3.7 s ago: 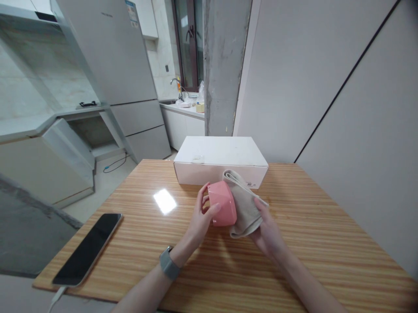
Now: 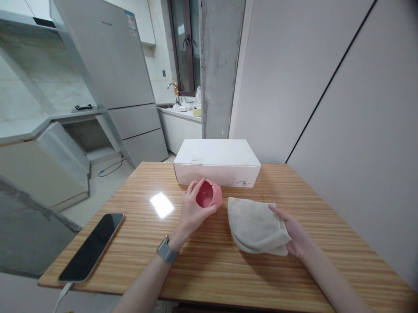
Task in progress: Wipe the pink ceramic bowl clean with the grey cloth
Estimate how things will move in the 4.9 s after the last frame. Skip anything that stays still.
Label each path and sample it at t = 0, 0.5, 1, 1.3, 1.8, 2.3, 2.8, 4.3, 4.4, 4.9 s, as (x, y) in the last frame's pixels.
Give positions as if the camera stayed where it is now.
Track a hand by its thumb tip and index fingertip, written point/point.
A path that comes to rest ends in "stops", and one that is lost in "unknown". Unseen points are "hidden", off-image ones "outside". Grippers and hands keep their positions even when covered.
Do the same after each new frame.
pink ceramic bowl: (209, 195) (218, 201) (250, 200) (274, 201) (276, 203) (268, 203) stops
grey cloth: (257, 227) (290, 258) (294, 258) stops
left hand: (215, 205)/(206, 179) (224, 212)/(217, 186) (260, 212)/(249, 189) (287, 211)/(271, 190) (292, 212)/(273, 191) (256, 232)/(255, 218) (220, 251)/(224, 263) (219, 251)/(219, 266) unknown
right hand: (265, 208)/(255, 212) (296, 247)/(291, 231) unknown

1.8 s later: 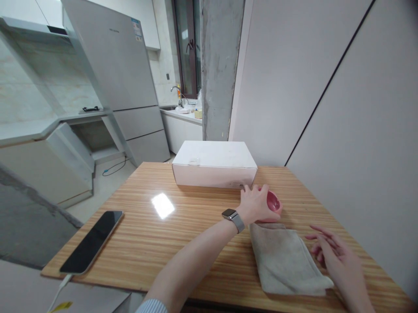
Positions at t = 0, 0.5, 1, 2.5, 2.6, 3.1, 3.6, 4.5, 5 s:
left hand: (286, 214)/(269, 193) (247, 232)/(248, 218) (212, 249)/(216, 261) (212, 249)/(212, 264) unknown
right hand: (316, 233)/(311, 226) (295, 247)/(289, 239) (214, 249)/(211, 256) (214, 250)/(211, 256) (214, 251)/(211, 256) (214, 250)/(210, 257) (215, 251)/(210, 256) (216, 249)/(211, 250) (224, 243)/(222, 263)

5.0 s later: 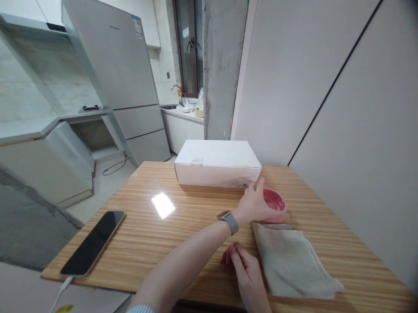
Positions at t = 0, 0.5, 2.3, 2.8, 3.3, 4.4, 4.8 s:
pink ceramic bowl: (273, 203) (259, 201) (165, 194) stops
grey cloth: (293, 262) (293, 262) (295, 262) (211, 246) (153, 248) (145, 249) (145, 249)
left hand: (290, 218)/(265, 179) (272, 210)/(253, 181) (270, 253)/(258, 255) (194, 229)/(193, 224) (135, 238)/(130, 229) (223, 244)/(225, 258) (222, 244)/(225, 258)

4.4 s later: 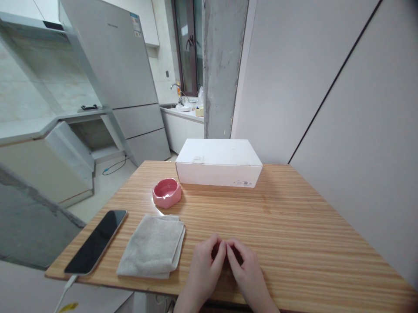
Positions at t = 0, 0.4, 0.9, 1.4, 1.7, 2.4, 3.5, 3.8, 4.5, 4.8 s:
pink ceramic bowl: (167, 193) (167, 193) (167, 193) (167, 193) (167, 193) (167, 193) (167, 193) (169, 190) (205, 192) (223, 193)
left hand: (225, 242)/(227, 255) (225, 242)/(227, 255) (225, 243)/(226, 256) (224, 242)/(226, 256) (225, 242)/(225, 256) (224, 243)/(225, 257) (195, 212)/(193, 211) (177, 193)/(160, 177) unknown
right hand: (226, 245)/(218, 250) (225, 246)/(217, 248) (225, 246)/(217, 249) (225, 245)/(218, 249) (225, 246)/(218, 250) (225, 246)/(218, 249) (225, 245)/(222, 256) stops

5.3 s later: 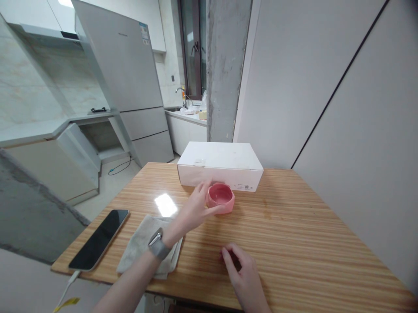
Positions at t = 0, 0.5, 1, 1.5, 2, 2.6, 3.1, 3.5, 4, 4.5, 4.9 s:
pink ceramic bowl: (220, 198) (220, 198) (220, 198) (220, 198) (222, 197) (225, 202) (225, 211) (222, 209) (215, 212) (220, 216) (219, 222)
grey cloth: (145, 243) (157, 244) (198, 241) (238, 254) (267, 230) (235, 182) (224, 184) (229, 187) (222, 190) (226, 192) (226, 196)
left hand: (223, 207)/(215, 181) (149, 278)/(165, 247) (196, 265)/(204, 245) (220, 225)/(218, 204) (229, 211)/(220, 187) (227, 204)/(220, 186) (216, 192)/(228, 197) (223, 196)/(224, 196) (216, 192)/(220, 196) (223, 197)/(230, 196) (223, 198)/(229, 204)
right hand: (223, 249)/(221, 261) (222, 249)/(220, 261) (229, 242)/(213, 239) (245, 242)/(232, 236) (277, 227)/(274, 222) (240, 193)/(237, 191) (234, 202)/(223, 195) (226, 204)/(219, 202) (220, 212)/(219, 222) (222, 210)/(222, 218) (223, 214)/(223, 223)

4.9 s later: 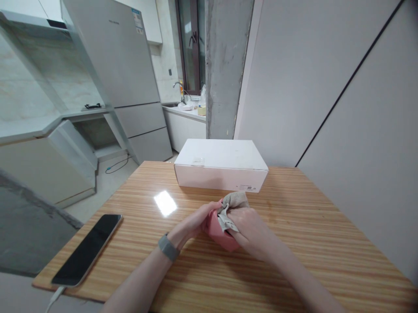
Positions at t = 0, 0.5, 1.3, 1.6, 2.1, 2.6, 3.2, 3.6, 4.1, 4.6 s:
pink ceramic bowl: (220, 230) (222, 213) (220, 226) (224, 216) (217, 230) (223, 218) (218, 230) (223, 215) (221, 232) (225, 218)
grey cloth: (231, 209) (236, 199) (232, 207) (239, 200) (231, 211) (238, 201) (231, 210) (240, 201) (233, 212) (240, 204)
left hand: (224, 202)/(231, 208) (225, 207)/(224, 204) (223, 201)/(229, 208) (225, 202)/(235, 197) (222, 201)/(232, 210) (227, 206)/(234, 205) (224, 204)/(229, 211) (228, 209)/(231, 205) (223, 205)/(232, 212) (225, 206)/(231, 210)
right hand: (225, 221)/(225, 231) (226, 213)/(224, 218) (224, 224)/(223, 227) (228, 216)/(228, 219) (222, 232)/(221, 236) (226, 219)/(226, 223) (224, 231)/(223, 236) (229, 220)/(225, 222) (227, 234)/(228, 240) (230, 221)/(228, 224)

